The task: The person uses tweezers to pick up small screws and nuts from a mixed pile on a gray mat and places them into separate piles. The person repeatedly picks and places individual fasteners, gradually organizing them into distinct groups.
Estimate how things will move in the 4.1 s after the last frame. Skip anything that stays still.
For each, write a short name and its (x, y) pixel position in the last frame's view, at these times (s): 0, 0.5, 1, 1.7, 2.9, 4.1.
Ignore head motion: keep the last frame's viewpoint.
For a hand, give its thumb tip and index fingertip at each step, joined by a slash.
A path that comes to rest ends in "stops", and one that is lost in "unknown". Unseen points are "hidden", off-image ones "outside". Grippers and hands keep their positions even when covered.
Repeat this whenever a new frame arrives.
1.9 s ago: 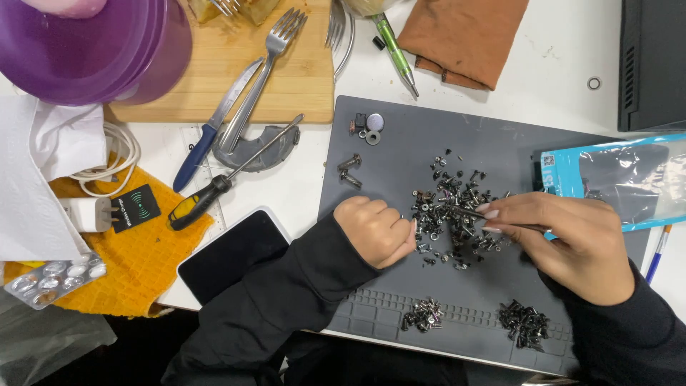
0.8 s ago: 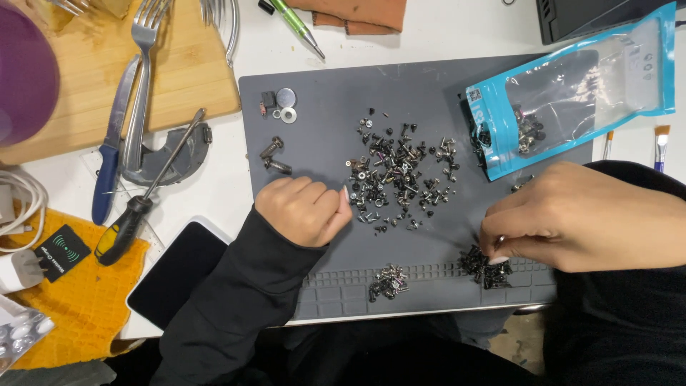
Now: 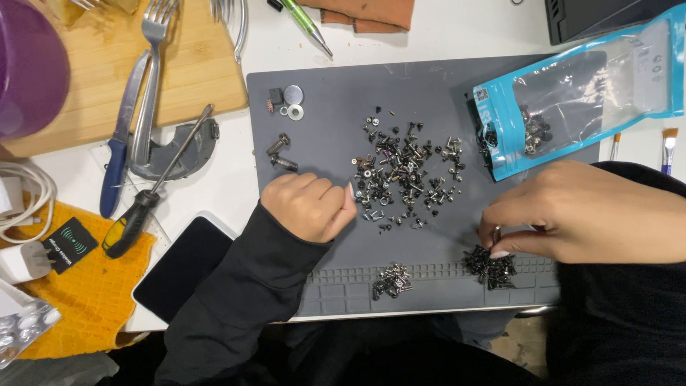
metal tweezers: (495, 238) (488, 194) (460, 179) (415, 183) (479, 245) (484, 227)
right hand: (493, 257)/(499, 253) (486, 212)/(483, 200) (465, 195)/(450, 180) (403, 191)/(406, 186) (467, 264)/(467, 259) (479, 243)/(471, 233)

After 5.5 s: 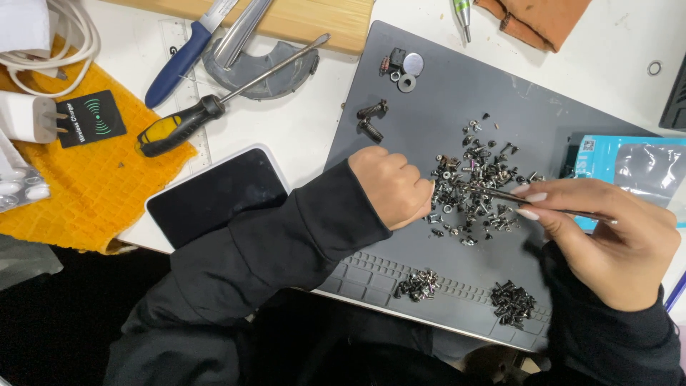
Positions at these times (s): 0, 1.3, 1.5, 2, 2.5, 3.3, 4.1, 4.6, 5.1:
metal tweezers: (538, 204) (553, 294) (590, 254) (567, 191) (581, 245) (560, 311) (648, 241) (604, 217) (615, 208)
right hand: (527, 205)/(537, 204) (543, 311)/(538, 306) (583, 271)/(574, 251) (537, 181)/(550, 182) (581, 259)/(567, 245) (552, 313)/(556, 322) (621, 251)/(623, 238) (595, 234)/(596, 216) (614, 218)/(617, 207)

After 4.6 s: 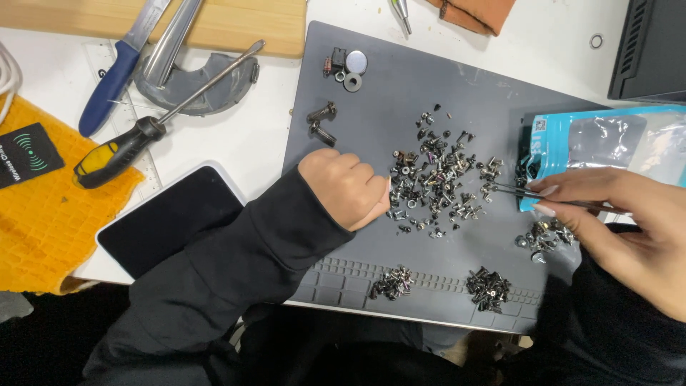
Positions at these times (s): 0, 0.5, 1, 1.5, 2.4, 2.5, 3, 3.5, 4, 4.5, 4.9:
metal tweezers: (555, 197) (565, 187) (579, 184) (582, 184) (531, 277) (546, 264) (560, 236) (549, 234) (547, 236) (554, 223) (547, 224)
right hand: (549, 215)/(548, 197) (565, 197)/(567, 186) (562, 190)/(569, 178) (564, 184)/(571, 183) (521, 292)/(527, 282) (534, 282)/(537, 272) (553, 250)/(553, 243) (546, 242)/(541, 242) (544, 243)/(537, 240) (539, 234)/(542, 226) (531, 236)/(536, 226)

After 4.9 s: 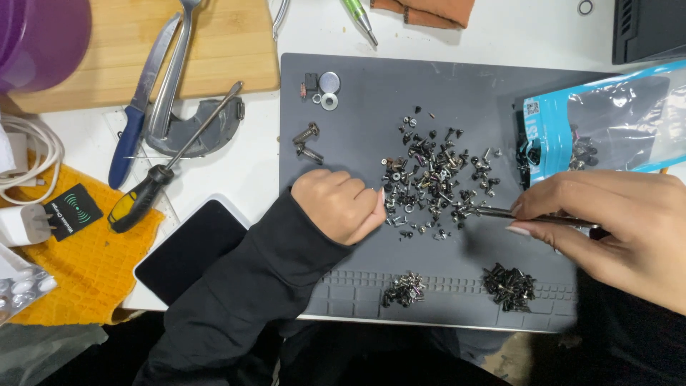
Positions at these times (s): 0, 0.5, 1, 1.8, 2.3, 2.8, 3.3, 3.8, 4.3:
metal tweezers: (533, 217) (520, 223) (537, 219) (583, 217) (516, 200) (498, 198) (540, 279) (537, 281) (588, 240)
left hand: (380, 189)/(351, 215) (383, 192)/(352, 217) (372, 191)/(351, 221) (352, 210)/(357, 228) (342, 201)/(347, 226) (350, 197)/(349, 221) (380, 187)/(348, 213) (381, 187)/(350, 213) (369, 186)/(351, 212)
right hand: (518, 231)/(523, 220) (505, 237)/(500, 220) (516, 229)/(500, 222) (573, 225)/(563, 208) (504, 202)/(509, 204) (505, 212)/(497, 199) (543, 282)/(548, 285) (526, 285)/(529, 285) (607, 255)/(579, 242)

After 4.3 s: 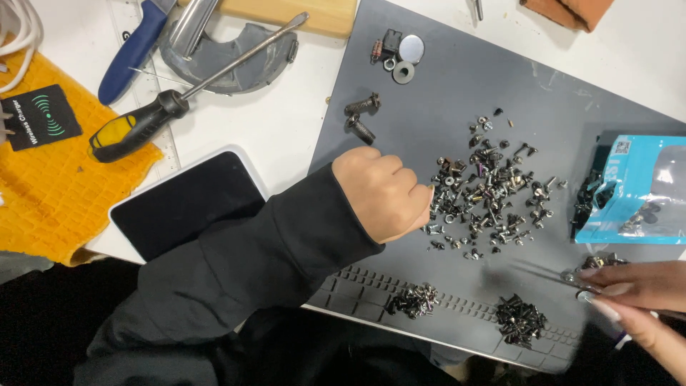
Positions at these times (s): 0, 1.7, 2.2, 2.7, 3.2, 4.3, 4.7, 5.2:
metal tweezers: (598, 289) (646, 363) outside outside outside (622, 242) (602, 287) (477, 333)
left hand: (417, 186)/(391, 210) (434, 196)/(390, 213) (433, 198)/(388, 219) (431, 202)/(385, 225) (428, 202)/(386, 222) (414, 193)/(388, 219) (410, 187)/(387, 214) (385, 185)/(388, 217)
right hand: (615, 310)/(587, 288) outside/(670, 367) outside outside outside (637, 242)/(651, 248) (661, 308)/(623, 288) (468, 331)/(469, 327)

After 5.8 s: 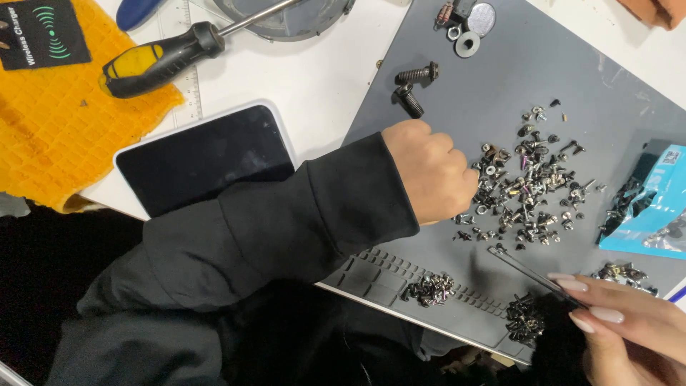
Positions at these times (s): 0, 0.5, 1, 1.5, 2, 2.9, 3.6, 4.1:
metal tweezers: (563, 293) (532, 280) (526, 291) (517, 313) (576, 289) (548, 280) (521, 277) (594, 268)
left hand: (429, 167)/(428, 200) (453, 158)/(458, 191) (451, 160)/(457, 191) (439, 172)/(442, 200) (437, 170)/(442, 200) (444, 173)/(443, 202) (450, 174)/(444, 200) (440, 168)/(427, 197)
right hand: (589, 311)/(593, 318) (556, 295)/(567, 305) (553, 302)/(554, 314) (509, 322)/(498, 310) (608, 313)/(610, 313) (576, 287)/(560, 288) (519, 275)/(530, 271) (606, 262)/(624, 273)

